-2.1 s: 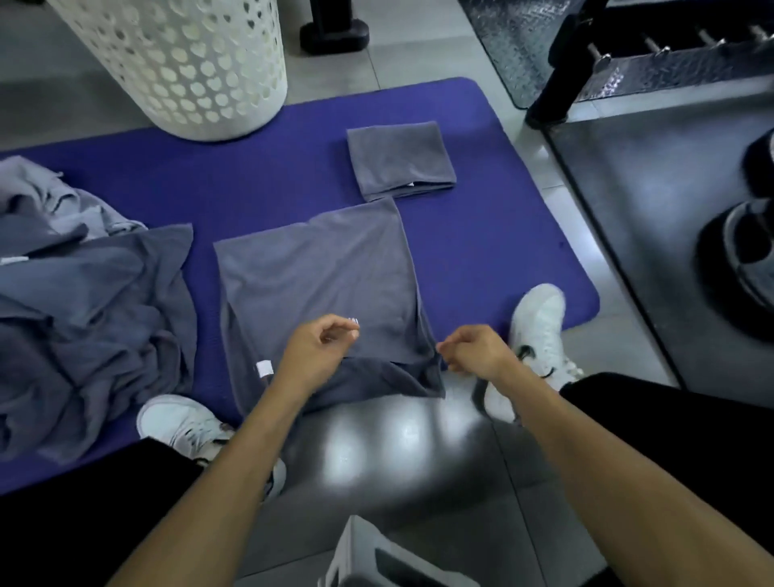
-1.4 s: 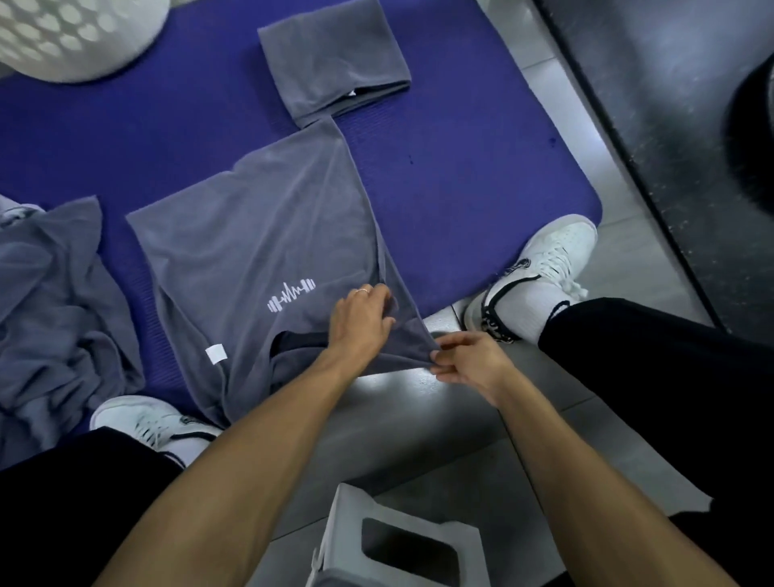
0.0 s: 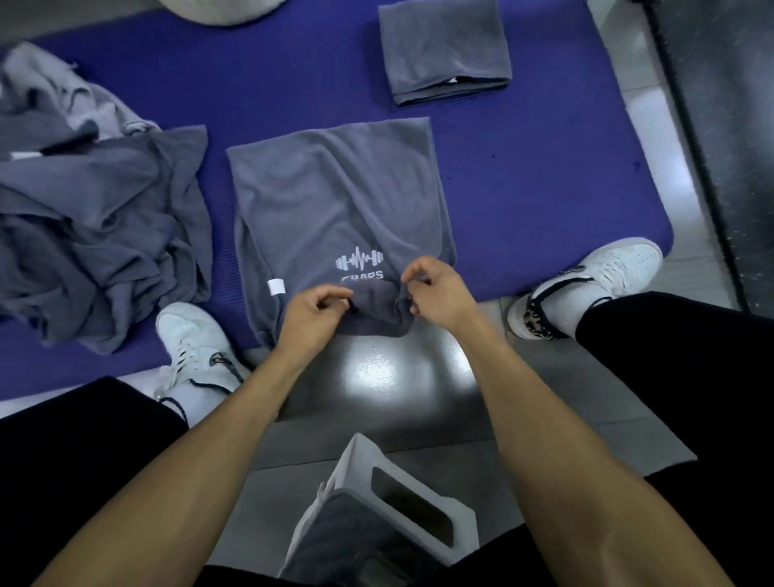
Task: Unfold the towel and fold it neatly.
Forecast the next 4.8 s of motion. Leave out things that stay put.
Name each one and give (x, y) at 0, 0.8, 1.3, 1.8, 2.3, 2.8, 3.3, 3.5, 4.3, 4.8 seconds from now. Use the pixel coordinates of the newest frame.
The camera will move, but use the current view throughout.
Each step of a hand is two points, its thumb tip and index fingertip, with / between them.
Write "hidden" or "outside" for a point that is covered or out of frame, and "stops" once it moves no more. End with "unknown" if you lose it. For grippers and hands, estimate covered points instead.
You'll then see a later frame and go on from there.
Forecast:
grey towel with white logo: (342, 224) (326, 224) (324, 226) (322, 229) (315, 233) (285, 248) (256, 408) (312, 360) (301, 232) (321, 286)
left hand: (341, 304)/(353, 296) (278, 344)/(271, 352) (273, 370)/(268, 365) (274, 369)/(276, 369) (266, 353)/(263, 335) (187, 274)/(183, 281) outside outside (156, 231)/(167, 244) (268, 288)/(269, 291)
right hand: (417, 286)/(405, 284) (355, 323)/(346, 323) (350, 327)/(340, 326) (356, 329)/(340, 325) (368, 307)/(359, 292) (374, 227)/(378, 235) outside outside (456, 175)/(450, 187) (402, 245)/(399, 246)

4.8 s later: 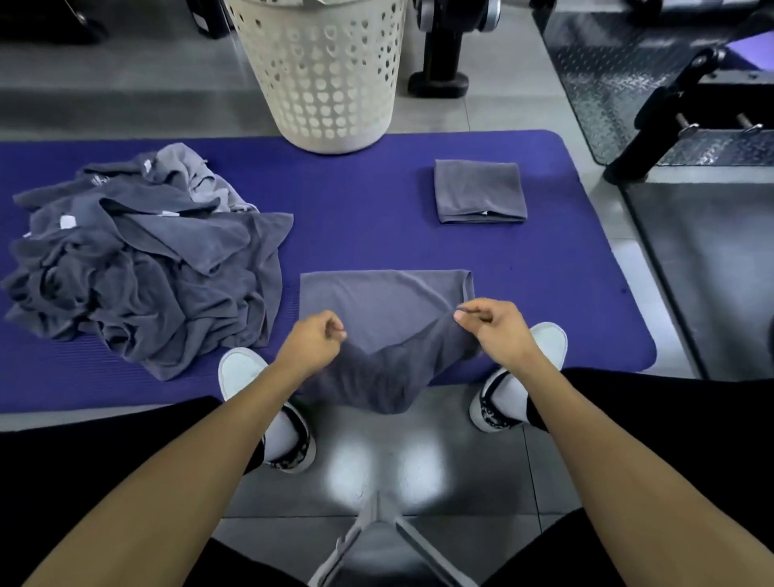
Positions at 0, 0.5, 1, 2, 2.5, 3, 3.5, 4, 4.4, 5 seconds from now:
grey towel with white logo: (387, 336) (378, 311) (409, 322) (417, 319) (430, 318) (418, 310) (393, 319) (425, 264) (423, 248) (440, 243)
left hand: (341, 334)/(341, 336) (434, 311)/(431, 313) (430, 286)/(429, 288) (448, 272)/(445, 275) (460, 273)/(456, 266) (451, 254)/(451, 253) (403, 277)/(404, 274) (352, 193)/(370, 153) (342, 176)/(345, 181) (348, 161)/(350, 167)
right hand: (456, 313)/(453, 314) (452, 330)/(457, 328) (473, 315)/(487, 334) (473, 324)/(472, 328) (475, 341)/(482, 349) (485, 335)/(496, 342) (495, 315)/(500, 321) (526, 190)/(531, 194) (506, 184)/(517, 183) (534, 163)/(558, 169)

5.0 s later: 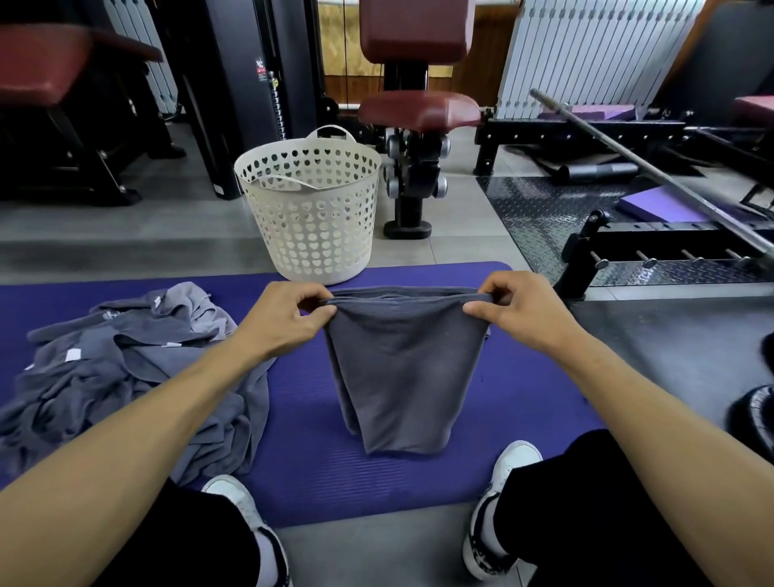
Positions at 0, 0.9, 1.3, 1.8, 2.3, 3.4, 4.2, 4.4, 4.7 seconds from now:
grey towel with white logo: (403, 367) (406, 360) (397, 386) (414, 395) (375, 290) (372, 435) stops
left hand: (331, 309)/(333, 313) (335, 309)/(351, 309) (327, 303)/(341, 303) (338, 335)/(341, 314) (315, 231)/(316, 230) (325, 421)/(326, 423) (348, 403)/(341, 392) (351, 410)/(344, 401) (349, 415)/(349, 399)
right hand: (465, 307)/(482, 310) (484, 316)/(490, 318) (476, 314)/(475, 316) (476, 315)/(476, 319) (432, 230)/(431, 239) (421, 420)/(425, 428) (399, 394)/(408, 393) (398, 400)/(405, 400) (401, 404)/(400, 398)

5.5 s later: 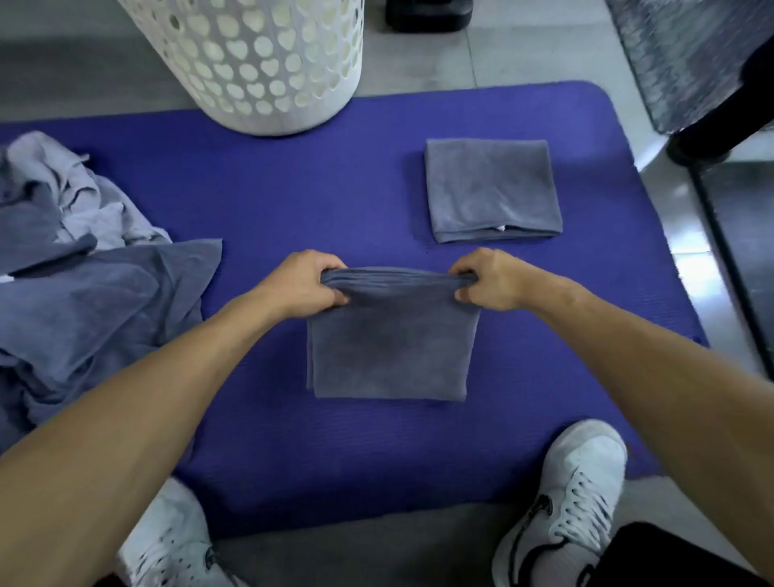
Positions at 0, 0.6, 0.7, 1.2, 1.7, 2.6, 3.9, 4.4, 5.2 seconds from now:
grey towel with white logo: (391, 335) (507, 84) (523, 69) (494, 172) (496, 173) (496, 175) (496, 181) stops
grey towel with white tag: (66, 309) (66, 309) (66, 309) (66, 309) (66, 309) (66, 309) (66, 309) (66, 309) (138, 295)
left hand: (349, 300)/(351, 287) (450, 61)/(457, 43) (463, 76)/(471, 54) (472, 214)/(467, 203) (458, 205)/(459, 203) (461, 212)/(461, 212) (438, 202)/(437, 179) (220, 335)/(234, 335) (25, 265)/(16, 248)
right hand: (458, 294)/(452, 294) (606, 57)/(584, 65) (604, 79)/(583, 72) (546, 230)/(540, 206) (533, 211)/(529, 210) (548, 217)/(536, 216) (491, 206)/(487, 200) (318, 280)/(314, 279) (78, 255)/(59, 266)

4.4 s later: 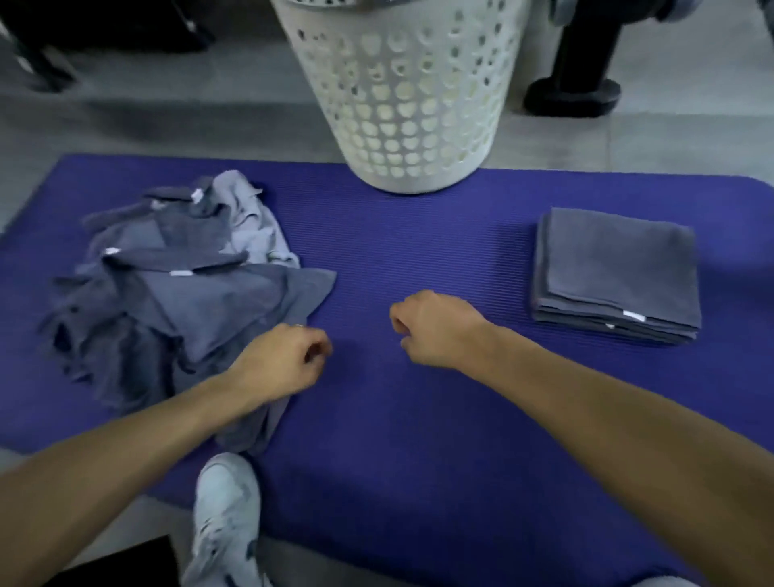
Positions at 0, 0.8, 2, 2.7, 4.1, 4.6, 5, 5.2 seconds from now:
grey towel with white tag: (200, 303) (293, 300) (282, 290) (406, 272) (377, 332) (426, 376) (416, 353) (398, 355)
left hand: (316, 357)/(327, 359) (205, 265)/(203, 252) (201, 306)/(213, 304) (44, 175)/outside (146, 361)/(189, 349) (127, 390)/(168, 314) (176, 380)/(179, 404) (186, 363)/(184, 375)
right hand: (408, 332)/(404, 330) (240, 270)/(227, 276) (257, 319)/(248, 321) (421, 337)/(414, 404) (277, 476)/(287, 418) (290, 446)/(275, 460) (278, 543)/(304, 510) (279, 524)/(309, 506)

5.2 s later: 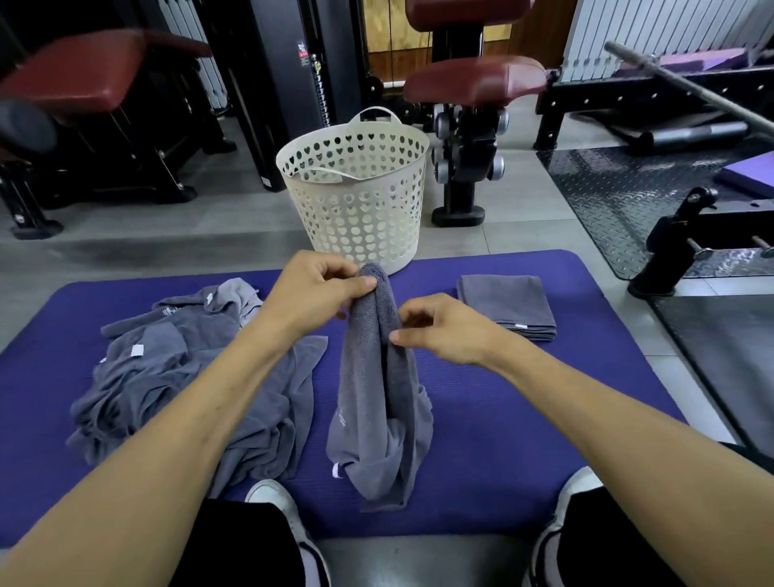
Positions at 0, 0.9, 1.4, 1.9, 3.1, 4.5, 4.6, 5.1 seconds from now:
grey towel with white tag: (381, 393) (385, 397) (393, 396) (387, 382) (413, 416) (410, 418) (411, 418) (396, 398)
left hand: (370, 280)/(361, 291) (377, 280)/(369, 287) (351, 352)/(354, 331) (349, 274)/(344, 285) (423, 343)/(419, 340) (437, 334)/(429, 341) (426, 331)/(426, 340) (400, 305)/(416, 309)
right hand: (392, 335)/(396, 337) (399, 342)/(399, 330) (398, 296)/(398, 315) (429, 352)/(448, 356) (411, 331)/(422, 332) (453, 296)/(444, 296) (457, 295)/(451, 294) (434, 327)/(436, 312)

